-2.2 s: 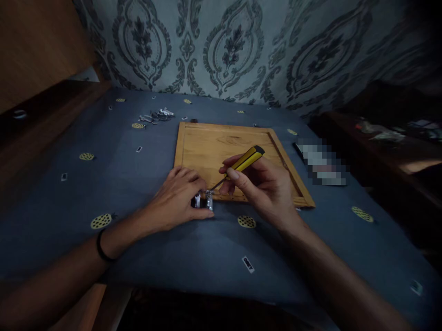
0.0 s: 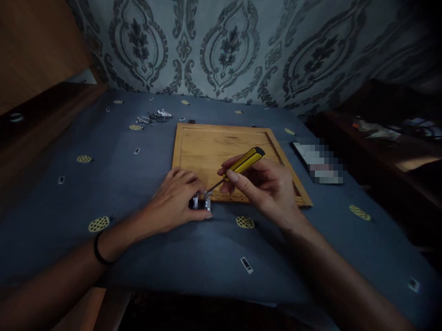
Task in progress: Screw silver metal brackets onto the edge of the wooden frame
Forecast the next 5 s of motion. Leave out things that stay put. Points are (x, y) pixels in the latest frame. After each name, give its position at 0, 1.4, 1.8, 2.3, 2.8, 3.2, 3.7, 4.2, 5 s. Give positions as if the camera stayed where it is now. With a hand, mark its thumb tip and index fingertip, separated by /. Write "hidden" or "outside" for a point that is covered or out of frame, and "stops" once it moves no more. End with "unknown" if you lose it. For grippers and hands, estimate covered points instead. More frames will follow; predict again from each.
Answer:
yellow and black screwdriver: (238, 167) (314, 147) (245, 160) (243, 164) (244, 161) (239, 162) (236, 166) (237, 170) (239, 167)
right hand: (222, 173)/(223, 168) (293, 139)/(291, 151) (234, 158)/(233, 154) (225, 165)/(230, 168) (233, 159)/(235, 156) (228, 162)/(232, 160) (218, 171)/(227, 168) (212, 173)/(231, 174) (220, 168)/(230, 167)

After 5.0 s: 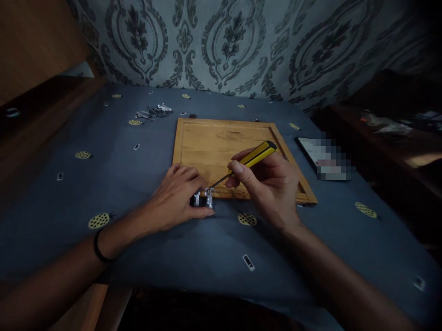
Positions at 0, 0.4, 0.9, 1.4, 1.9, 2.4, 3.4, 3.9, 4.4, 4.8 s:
yellow and black screwdriver: (244, 163) (241, 167) (240, 163) (244, 164) (239, 166) (235, 167) (236, 168) (239, 169) (246, 167) (241, 167)
right hand: (223, 164)/(234, 163) (217, 170)/(230, 168) (221, 167)/(236, 173) (228, 165)/(239, 173) (221, 170)/(231, 177) (224, 176)/(215, 164) (213, 177)/(232, 177) (213, 173)/(231, 180) (221, 167)/(237, 175) (219, 168)/(233, 176)

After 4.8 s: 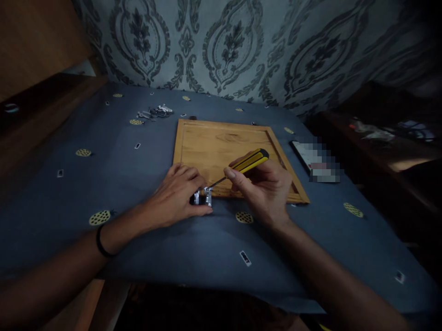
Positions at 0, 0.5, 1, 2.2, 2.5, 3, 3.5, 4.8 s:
yellow and black screwdriver: (240, 166) (255, 164) (244, 155) (244, 162) (244, 164) (240, 167) (260, 163) (241, 167)
right hand: (220, 167)/(232, 175) (233, 159)/(244, 170) (242, 143)/(245, 154) (227, 158)/(241, 168) (222, 168)/(235, 171) (223, 179)/(224, 170) (237, 163)/(247, 174) (226, 169)/(236, 177)

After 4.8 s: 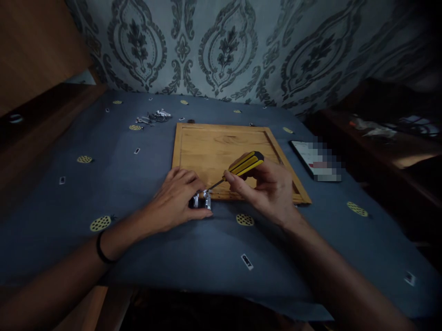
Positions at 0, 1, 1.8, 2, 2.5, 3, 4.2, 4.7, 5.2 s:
right hand: (223, 172)/(233, 179) (217, 177)/(220, 173) (210, 184)/(224, 185) (210, 183)/(224, 185) (219, 170)/(234, 176) (215, 173)/(228, 177) (229, 167)/(223, 164) (216, 181)/(224, 180) (213, 177)/(230, 181)

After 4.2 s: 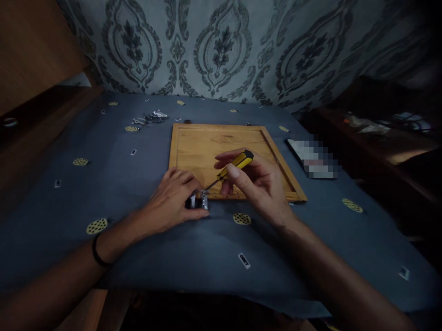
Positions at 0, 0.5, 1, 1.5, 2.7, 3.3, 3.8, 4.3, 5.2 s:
right hand: (222, 167)/(217, 164) (210, 181)/(219, 179) (207, 177)/(225, 181) (211, 180)/(225, 180) (212, 177)/(224, 174) (209, 182)/(225, 183) (215, 175)/(229, 181) (213, 173)/(230, 182) (209, 181)/(223, 183)

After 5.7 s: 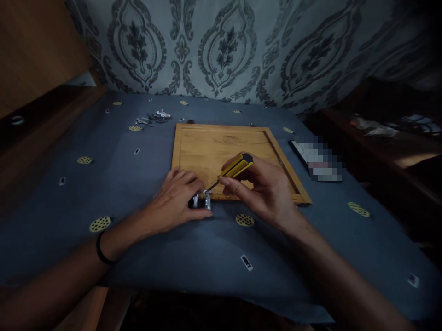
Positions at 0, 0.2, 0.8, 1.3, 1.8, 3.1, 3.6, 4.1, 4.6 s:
yellow and black screwdriver: (232, 170) (275, 152) (237, 167) (233, 171) (237, 158) (216, 156) stops
left hand: (211, 214)/(202, 195) (211, 214)/(201, 197) (210, 214)/(202, 196) (210, 214)/(202, 196) (211, 214)/(201, 196) (212, 223)/(204, 190) (213, 215)/(200, 198) (210, 218)/(201, 197) (201, 215)/(196, 197)
right hand: (213, 182)/(227, 183) (250, 153)/(258, 155) (216, 175)/(231, 177) (217, 181)/(226, 182) (233, 147)/(239, 156) (217, 199)/(211, 200) stops

